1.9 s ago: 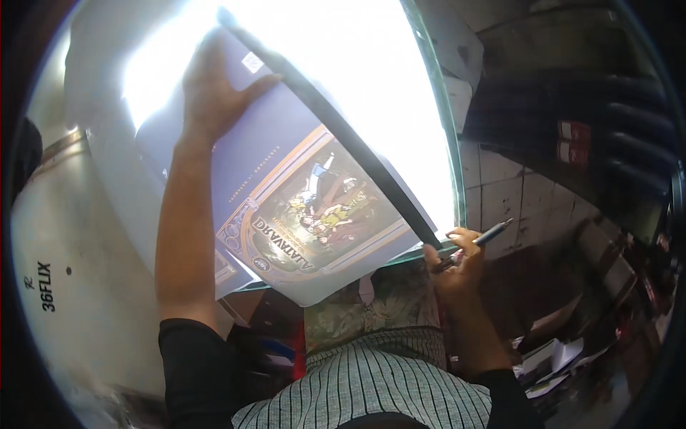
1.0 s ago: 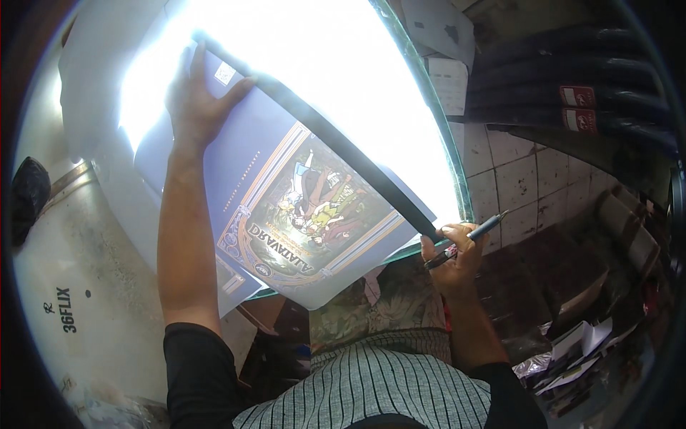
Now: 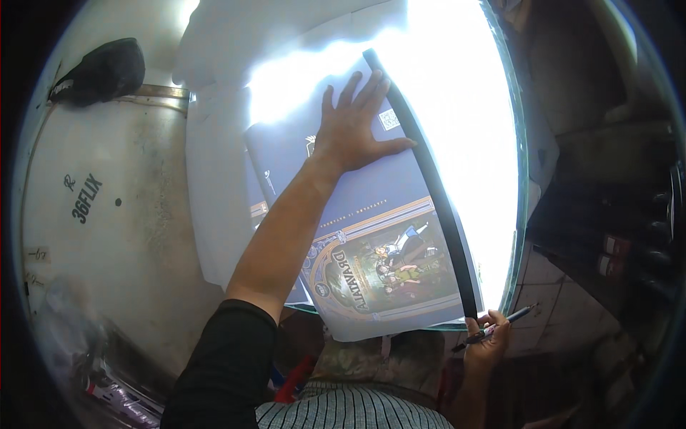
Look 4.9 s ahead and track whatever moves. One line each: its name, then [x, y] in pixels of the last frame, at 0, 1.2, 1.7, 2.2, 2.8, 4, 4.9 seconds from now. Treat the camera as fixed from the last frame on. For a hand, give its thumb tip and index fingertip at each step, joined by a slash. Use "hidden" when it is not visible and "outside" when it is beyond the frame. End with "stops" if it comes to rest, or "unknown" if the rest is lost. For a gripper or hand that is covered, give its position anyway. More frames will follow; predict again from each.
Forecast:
long dark ruler: [433, 182] [435, 180] [436, 184] [442, 208] [439, 208] hidden [440, 197]
marker pen: [495, 327] [504, 323] [500, 327] [499, 324] [498, 324] [412, 53] [504, 350]
right hand: [467, 319]/[488, 311] [470, 319]/[489, 311] [468, 321]/[489, 313] [467, 317]/[487, 309] [463, 320]/[484, 310] [395, 46]/[398, 42] [498, 335]/[500, 325]

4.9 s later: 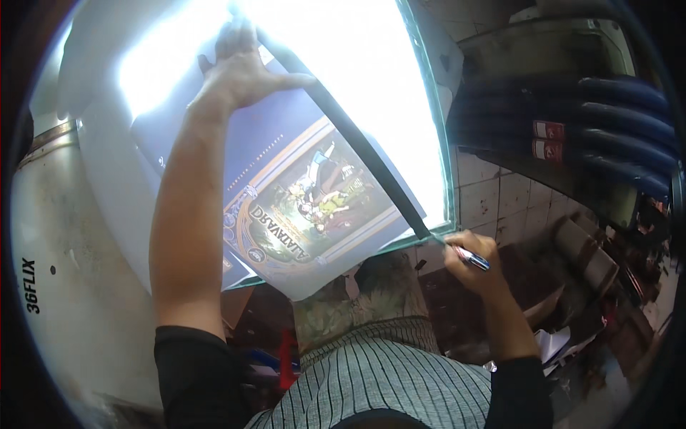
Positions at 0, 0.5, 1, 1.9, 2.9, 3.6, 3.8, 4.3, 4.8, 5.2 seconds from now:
long dark ruler: [341, 121] [345, 119] [441, 95] [307, 137] [309, 147] [309, 147] [311, 148] [306, 136] stops
marker pen: [463, 253] [464, 208] [497, 234] [412, 257] [407, 259] [407, 259] [418, 264] [271, 24] [286, 51] [442, 253]
blue printed cover sheet: [263, 161] [267, 168] [289, 118] [282, 120] stops
left hand: [307, 82]/[248, 15] [333, 154]/[282, 114] [292, 162]/[312, 111] [264, 85]/[229, 57] [281, 125]/[225, 55] [280, 125]/[223, 53] [280, 125]/[226, 51] [286, 120]/[227, 51] [287, 123]/[231, 53] [286, 121]/[226, 50]
right hand: [451, 240]/[449, 229] [421, 223]/[462, 191] [481, 219]/[489, 215] [391, 250]/[404, 238] [387, 253]/[398, 238] [388, 253]/[399, 239] [394, 258]/[408, 239] [247, 39]/[244, 35] [265, 63]/[264, 59] [417, 241]/[423, 226]

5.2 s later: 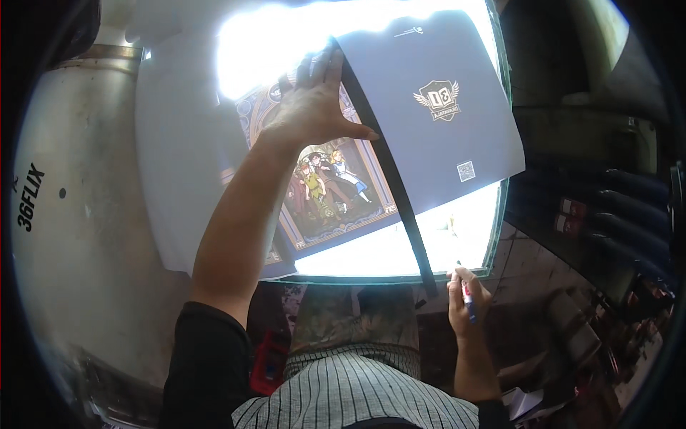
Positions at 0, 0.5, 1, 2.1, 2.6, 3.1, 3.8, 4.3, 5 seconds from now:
marker pen: [467, 295] [428, 296] [424, 300] [422, 300] [424, 302] [421, 301] [421, 298] [442, 150] [379, 47]
left hand: [369, 137]/[332, 47] [357, 138]/[328, 61] [359, 134]/[330, 63] [359, 131]/[330, 63] [359, 129]/[335, 59] [354, 131]/[329, 60] [355, 131]/[331, 60] [368, 131]/[334, 58] [365, 132]/[333, 57]
right hand: [448, 279]/[458, 268] [427, 289]/[430, 274] [421, 293]/[422, 280] [417, 293]/[419, 281] [420, 291]/[422, 280] [419, 292]/[422, 281] [418, 293]/[421, 279] [416, 135]/[424, 125] [352, 45]/[353, 35]

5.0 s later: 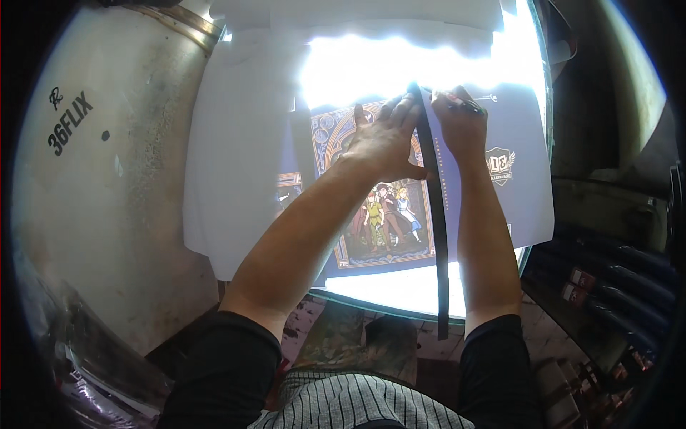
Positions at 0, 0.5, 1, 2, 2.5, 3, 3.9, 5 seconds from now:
long dark ruler: [436, 204] [431, 202] [432, 208] [435, 205] [434, 212] [439, 209] [441, 210] [453, 178]
marker pen: [458, 103] [480, 288] [464, 306] [464, 308] [463, 305] [468, 128] [481, 292] [454, 296]
blue printed cover sheet: [437, 177] [437, 177] [437, 177] [437, 177] [437, 177] [437, 177] [437, 177] outside
left hand: [428, 177]/[416, 100] [418, 176]/[406, 102] [414, 173]/[412, 102] [422, 179]/[411, 104] [425, 189]/[413, 98] [432, 192]/[417, 101] [431, 188]/[417, 99] outside
right hand: [436, 94]/[438, 85] [454, 279]/[475, 268] [439, 297]/[462, 290] [440, 298]/[463, 290] [440, 295]/[463, 286] [453, 112]/[457, 107] [465, 279]/[468, 279] [437, 286]/[458, 274]

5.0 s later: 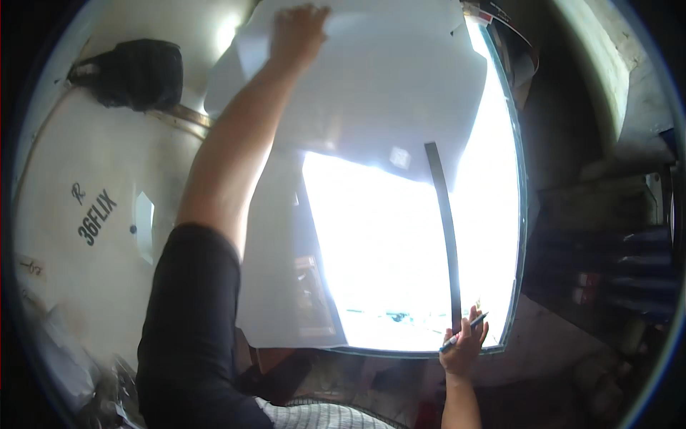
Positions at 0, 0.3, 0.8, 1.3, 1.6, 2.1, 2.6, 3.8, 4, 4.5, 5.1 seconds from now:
long dark ruler: [448, 233] [457, 242] [450, 242] [470, 226] [444, 227] [444, 247] [440, 248] [431, 256] [430, 256] [419, 249] [433, 256]
marker pen: [464, 332] [471, 334] [465, 335] [474, 328] [448, 321] [440, 362] [442, 368] stops
blue printed cover sheet: [359, 86] [350, 61] [357, 67] stops
blue printed cover sheet: [289, 252] [289, 252] [280, 257] [379, 247] stops
left hand: [326, 32]/[324, 9] [354, 91]/[328, 61] [303, 245]/[281, 216] [439, 243]/[436, 210] [433, 230]/[429, 204] [452, 211]/[447, 162] [449, 206]/[444, 163] [439, 195]/[437, 155] [439, 195]/[436, 155] unknown
right hand: [449, 327]/[464, 314] [457, 330]/[471, 320] [452, 330]/[465, 317] [456, 325]/[463, 314] [433, 317]/[445, 306] [432, 352]/[442, 347] [433, 356]/[440, 354] [426, 363]/[441, 358] [423, 364]/[438, 358] [426, 362]/[440, 358] [429, 365]/[438, 360]

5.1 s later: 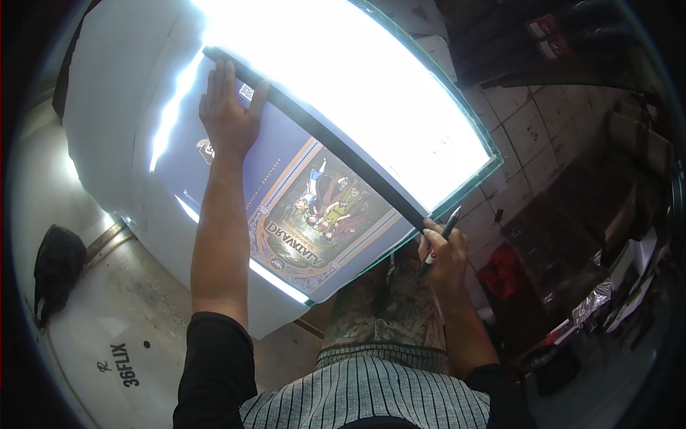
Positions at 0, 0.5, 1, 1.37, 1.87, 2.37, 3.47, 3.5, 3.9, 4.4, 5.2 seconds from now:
long dark ruler: [323, 135] [323, 124] [339, 119] [328, 118] [317, 117] [320, 113] [324, 135] [324, 135] [339, 136] [342, 136] [328, 144]
marker pen: [441, 239] [440, 245] [443, 245] [444, 245] [432, 131] [239, 25] [454, 232] [451, 232] [470, 232] [460, 225] [446, 255]
blue printed cover sheet: [258, 186] [258, 186] [258, 186] [258, 186] [258, 186] [258, 186] [258, 186] [258, 186] [261, 189] [288, 173] [291, 149]
right hand: [426, 239]/[427, 229] [425, 234]/[430, 230] [429, 233]/[432, 232] [430, 234]/[433, 233] [409, 137]/[412, 118] [217, 32]/[224, 31] [429, 225]/[447, 217] [424, 223]/[446, 216] [450, 219]/[461, 209] [439, 219]/[449, 202] [419, 252]/[433, 237]

